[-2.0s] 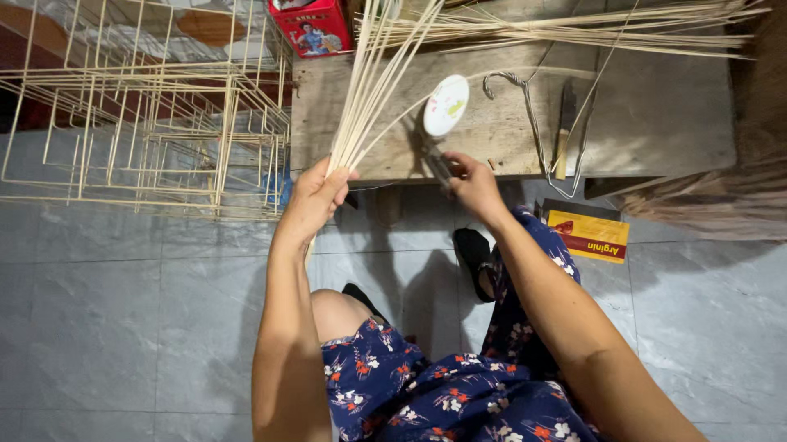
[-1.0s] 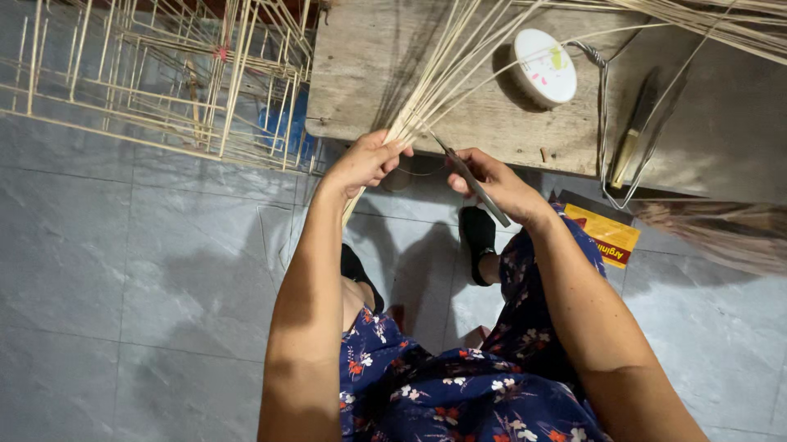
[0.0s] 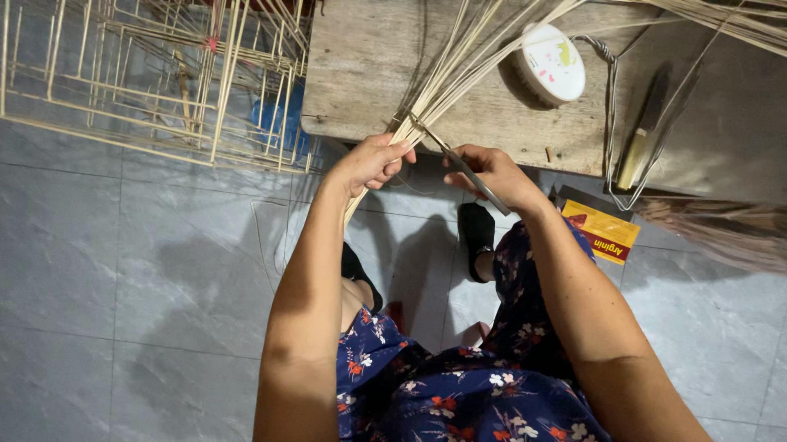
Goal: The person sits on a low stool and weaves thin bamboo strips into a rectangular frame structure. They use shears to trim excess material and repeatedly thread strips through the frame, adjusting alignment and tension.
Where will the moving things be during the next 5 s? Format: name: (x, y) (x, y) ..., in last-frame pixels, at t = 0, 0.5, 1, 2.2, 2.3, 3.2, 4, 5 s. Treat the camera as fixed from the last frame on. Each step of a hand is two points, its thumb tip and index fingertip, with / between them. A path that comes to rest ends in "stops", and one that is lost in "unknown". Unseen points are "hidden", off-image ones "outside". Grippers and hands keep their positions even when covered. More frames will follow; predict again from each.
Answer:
bundle of long bamboo strips: (398, 139) (396, 136) (398, 139) (402, 143) (404, 144) (398, 146) (402, 159) (400, 160)
left hand: (408, 145)/(408, 162) (403, 139)/(414, 147) (411, 142)/(418, 149) (414, 140)/(421, 160) (414, 141)/(420, 162) (409, 142)/(419, 159) (414, 149)/(422, 169) (415, 143)/(424, 165)
right hand: (446, 183)/(447, 171) (450, 182)/(448, 171) (436, 178)/(453, 176) (432, 174)/(451, 169) (432, 174)/(453, 168) (436, 181)/(457, 177) (434, 179)/(456, 171) (441, 180)/(457, 173)

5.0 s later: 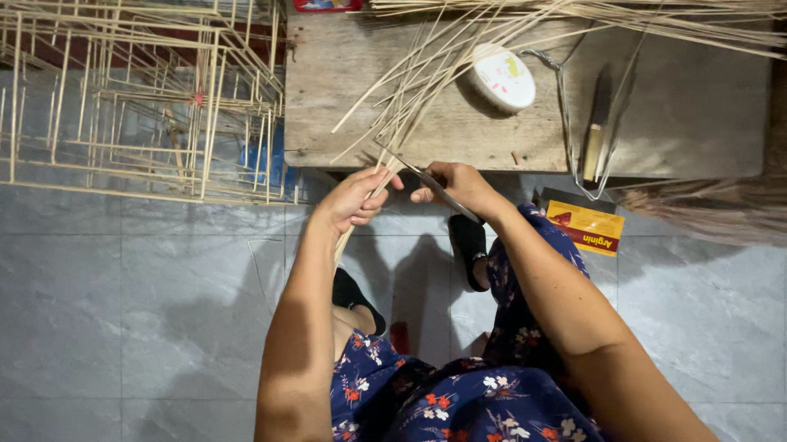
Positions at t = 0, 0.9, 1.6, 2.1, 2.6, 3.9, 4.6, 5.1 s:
bundle of long bamboo strips: (371, 187) (323, 216) (346, 180) (442, 114) (246, 173) (100, 50) (90, 50) (79, 51)
black-handled shears: (427, 180) (492, 99) stops
left hand: (383, 169)/(395, 188) (318, 158)/(332, 174) (289, 130)/(322, 116) (431, 254)/(417, 219) (343, 243)/(358, 234) (171, 138)/(113, 119) (31, 29)/(29, 44) (93, 65)/(99, 77)
right hand: (413, 200)/(428, 191) (489, 120)/(493, 88) (367, 228)/(364, 230) (405, 162)/(398, 194) (368, 275)/(346, 216) (235, 111)/(233, 75) (245, 116)/(254, 101) (245, 119)/(250, 101)

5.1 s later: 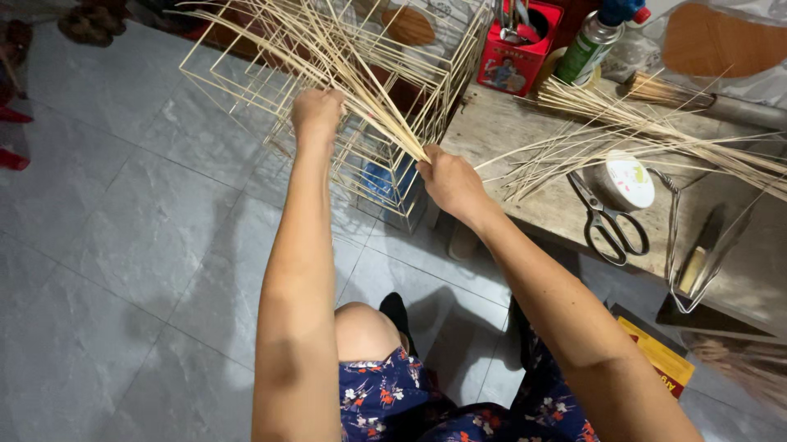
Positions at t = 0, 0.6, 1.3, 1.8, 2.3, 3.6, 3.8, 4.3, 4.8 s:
bundle of long bamboo strips: (350, 86) (343, 89) (360, 113) stops
small bunch of short bamboo strips: (566, 152) (566, 152) (566, 152) (566, 152) (569, 153) (498, 177) (500, 205) (517, 217) (550, 215)
single bamboo strip: (295, 64) (366, 204) (515, 179) (679, 207) (663, 204) (644, 197) (591, 190) (576, 201) hidden
left hand: (343, 96)/(339, 103) (433, 325)/(433, 320) (476, 324)/(473, 314) (539, 209)/(533, 162) (516, 174)/(508, 160) (497, 226)/(504, 218) (508, 252)/(514, 246) (517, 277)/(524, 271) (525, 280)/(531, 276)
right hand: (420, 164)/(427, 155) (420, 164)/(429, 144) (511, 243)/(496, 235) (625, 231)/(616, 223) (617, 232)/(608, 226) (602, 231)/(590, 226) (566, 236)/(556, 235) (550, 241)/(552, 236) (547, 242)/(539, 229)

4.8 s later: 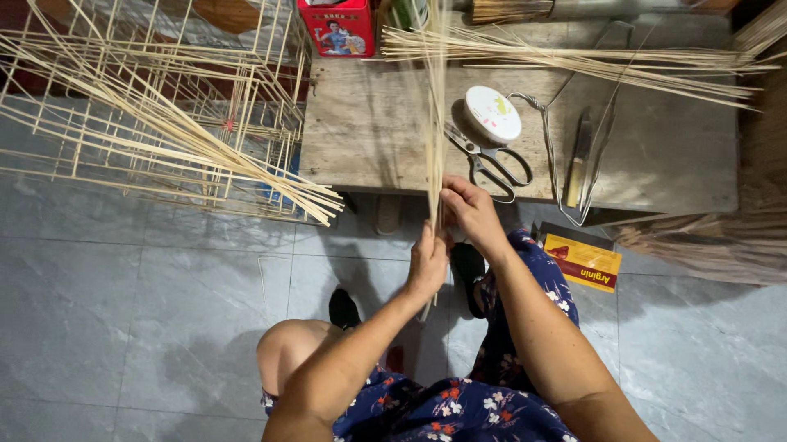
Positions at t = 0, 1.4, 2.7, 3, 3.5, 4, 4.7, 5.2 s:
small bunch of short bamboo strips: (435, 166) (460, 123) (484, 148) (449, 132) (408, 139) (413, 142) (426, 141) (426, 141)
knife with pale handle: (578, 160) (578, 160) (578, 160) (578, 160) (578, 160) (578, 160) (578, 154) (634, 179)
left hand: (441, 233)/(446, 226) (386, 176)/(387, 163) (470, 236)/(482, 230) (471, 228)/(477, 221) (441, 222)/(442, 212) (441, 228)/(440, 214) (447, 236)/(447, 225) (511, 349)/(510, 351)
right hand: (442, 193)/(433, 181) (470, 173)/(460, 168) (474, 189)/(456, 176) (454, 164)/(441, 154) (469, 162)/(469, 156) (473, 170)/(479, 144) (568, 179)/(583, 163) (587, 174)/(591, 162)

